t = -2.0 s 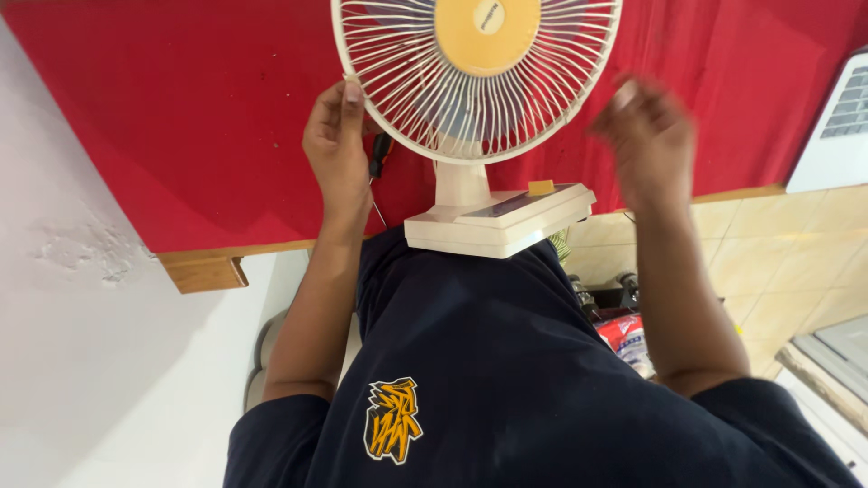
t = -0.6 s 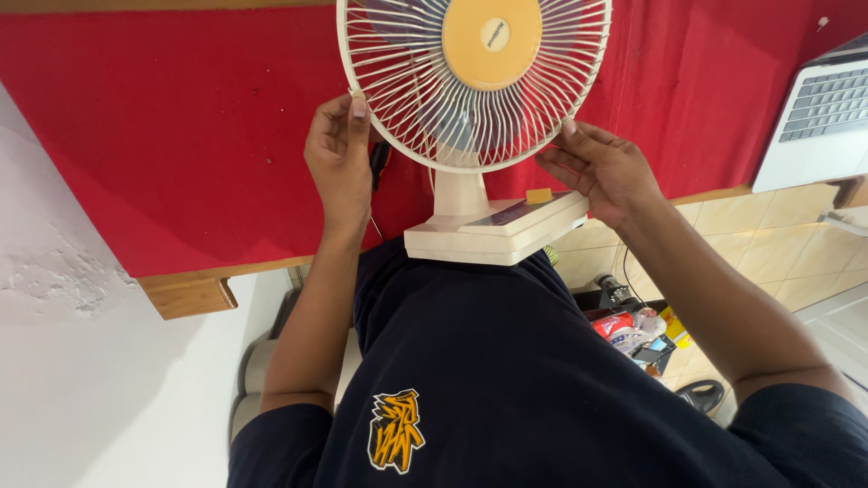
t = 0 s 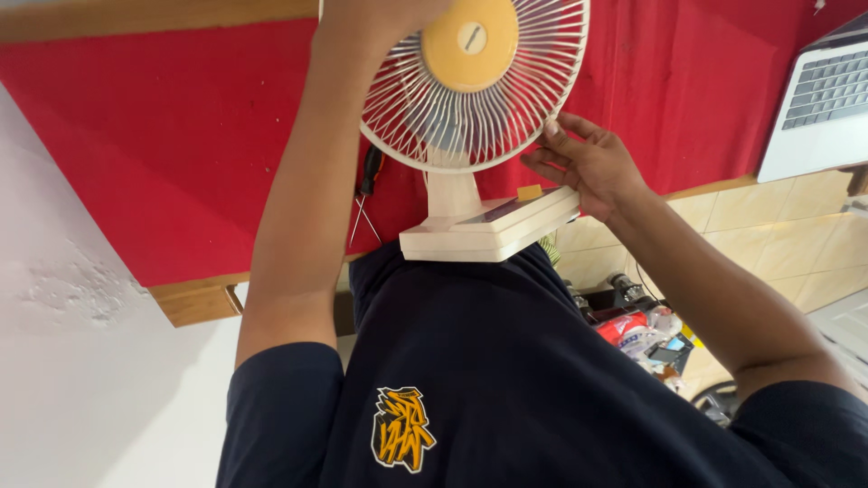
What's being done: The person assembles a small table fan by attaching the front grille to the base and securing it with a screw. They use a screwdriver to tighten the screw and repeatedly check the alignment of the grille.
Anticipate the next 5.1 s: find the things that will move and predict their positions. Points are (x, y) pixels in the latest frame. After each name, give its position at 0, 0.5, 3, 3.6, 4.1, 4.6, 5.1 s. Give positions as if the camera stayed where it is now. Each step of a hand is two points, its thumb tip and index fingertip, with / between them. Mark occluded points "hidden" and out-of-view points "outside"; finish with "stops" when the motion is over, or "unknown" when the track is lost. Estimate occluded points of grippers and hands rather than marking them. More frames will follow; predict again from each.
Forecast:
cream table fan with yellow hub: (461, 106) (468, 128) (445, 131) (439, 141) (437, 140) (441, 139) (443, 127)
right hand: (551, 123)/(539, 126) (534, 150)/(539, 106) (417, 173)/(474, 93) (440, 183)/(460, 82) (437, 168)/(454, 99) (437, 165)/(465, 95) (453, 166)/(459, 78)

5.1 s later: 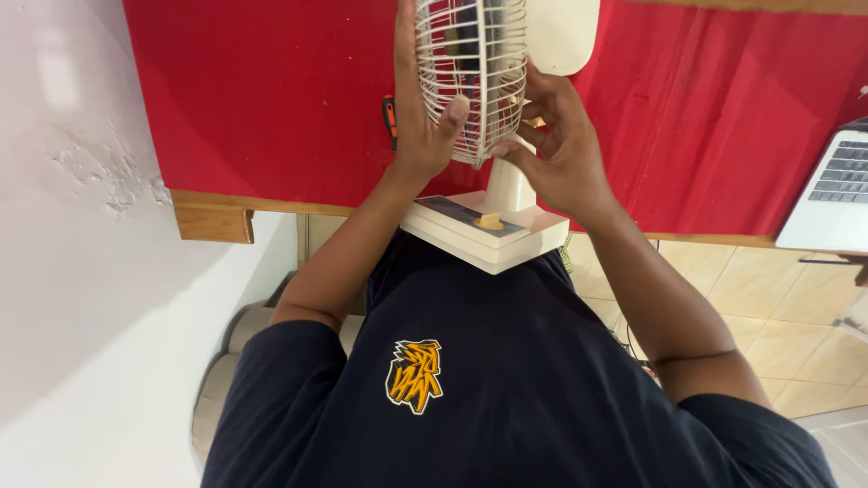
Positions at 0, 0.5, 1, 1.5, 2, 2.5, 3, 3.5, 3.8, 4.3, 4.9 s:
cream table fan with yellow hub: (494, 108) (514, 99) (527, 93) (535, 98) (540, 95) (558, 84) (591, 78) (592, 85) (585, 85) (559, 79) (535, 83)
left hand: (462, 110)/(403, 15) (428, 80)/(434, 10) (426, 2)/outside (477, 31)/outside (485, 29)/outside (499, 50)/outside (410, 24)/outside (405, 37)/outside outside outside outside
right hand: (491, 151)/(520, 65) (483, 144)/(568, 67) (542, 114)/(601, 66) (567, 114)/(605, 62) (575, 105)/(606, 62) (598, 149)/(636, 86) (630, 196)/(663, 103) (638, 194)/(661, 102) (630, 192)/(669, 103) (609, 181)/(661, 84) (598, 175)/(637, 89)

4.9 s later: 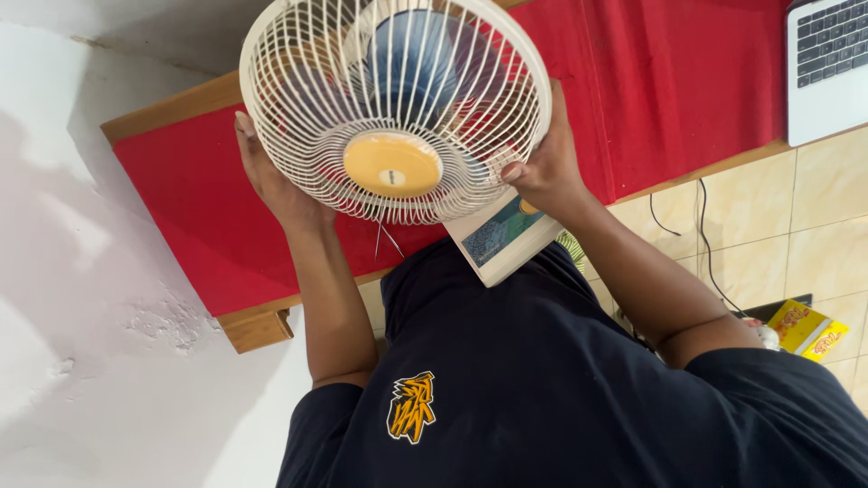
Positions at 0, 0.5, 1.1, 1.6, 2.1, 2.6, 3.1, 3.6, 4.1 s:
left hand: (234, 120)/(270, 95) (234, 125)/(262, 113) (248, 162)/(230, 92) (282, 160)/(241, 105) (275, 149)/(253, 90) (273, 150)/(256, 94) (276, 145)/(262, 92) (283, 143)/(263, 89) (310, 146)/(279, 92)
right hand: (498, 180)/(518, 82) (477, 211)/(487, 94) (492, 200)/(499, 93) (485, 200)/(488, 101) (505, 158)/(489, 108) (497, 165)/(484, 115) (515, 149)/(492, 98) (517, 141)/(500, 100) (545, 130)/(542, 136)

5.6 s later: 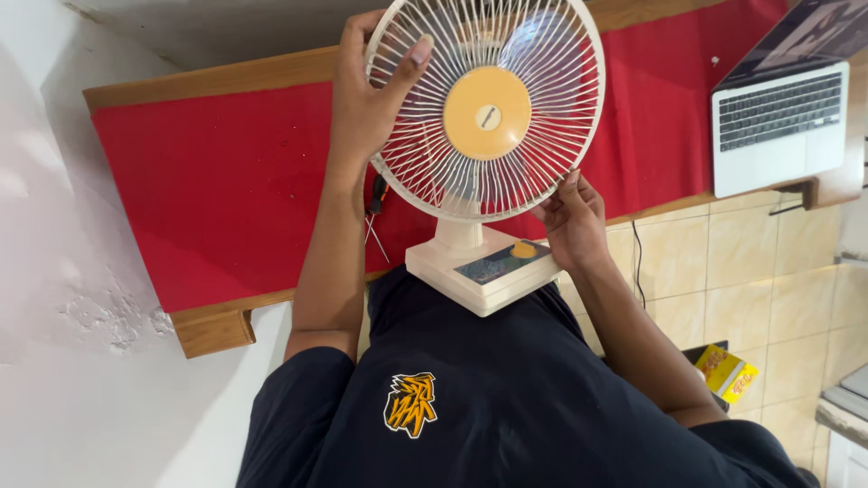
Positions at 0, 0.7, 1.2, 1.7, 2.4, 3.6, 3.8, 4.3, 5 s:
cream table fan with yellow hub: (481, 142) (484, 143) (496, 148) (495, 143) (506, 155) (515, 163) (515, 163) (518, 163) (523, 167)
left hand: (425, 59)/(400, 24) (412, 141)/(370, 52) (431, 136)/(385, 50) (446, 136)/(400, 45) (471, 161)/(423, 58) (477, 177)/(428, 75) (474, 181)/(432, 73) (475, 183)/(432, 79) (483, 187)/(439, 84)
right hand: (572, 172)/(547, 173) (560, 203)/(546, 169) (530, 181)/(598, 25) (533, 167)/(595, 20) (549, 186)/outside (543, 192)/(632, 36) (543, 193)/(627, 42) (545, 199)/(620, 57) (557, 182)/(626, 97)

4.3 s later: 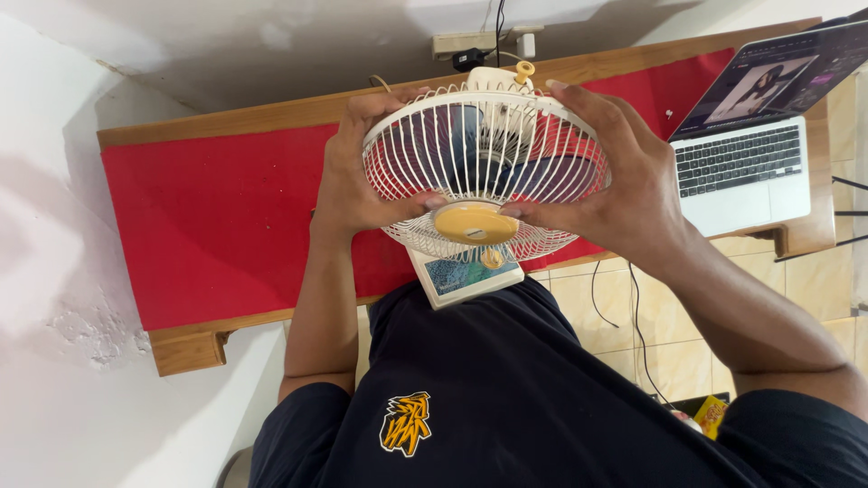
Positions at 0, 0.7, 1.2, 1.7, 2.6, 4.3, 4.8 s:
cream table fan with yellow hub: (481, 182) (489, 186) (486, 182) (483, 176) (458, 154) (430, 161) (417, 168)
left hand: (445, 201)/(403, 109) (452, 205)/(410, 113) (446, 203)/(406, 109) (449, 208)/(410, 113) (385, 199)/(378, 179) (366, 171)/(335, 137) (367, 167)/(339, 149)
right hand: (509, 216)/(561, 88) (522, 200)/(576, 124) (514, 202)/(572, 100) (516, 210)/(571, 90) (510, 119)/(560, 33) unknown

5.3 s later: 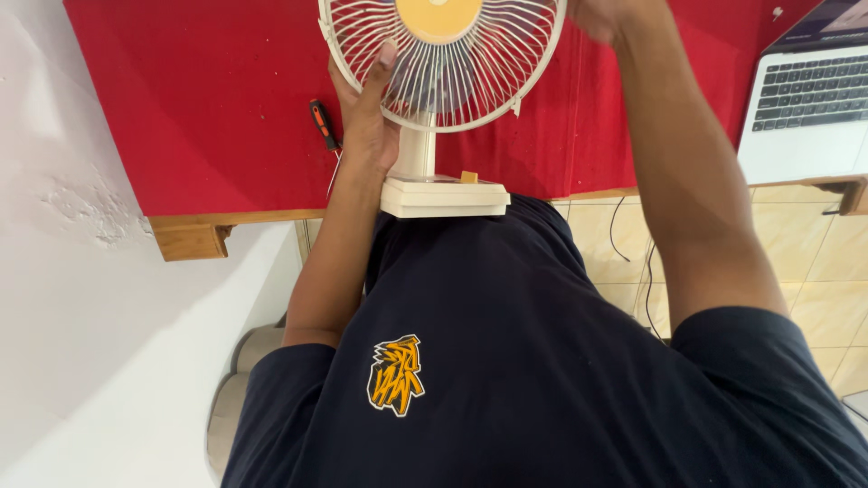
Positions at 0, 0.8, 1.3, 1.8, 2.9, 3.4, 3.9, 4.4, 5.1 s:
cream table fan with yellow hub: (438, 70) (429, 65) (427, 64) (426, 67) (431, 61) (445, 54) (464, 18) outside outside
left hand: (388, 60)/(347, 39) (373, 51)/(332, 45) (371, 54)/(335, 44) (368, 53)/(343, 38) (375, 66)/(357, 60) (363, 47)/(358, 32) (372, 53)/outside (405, 63)/outside (419, 78)/outside

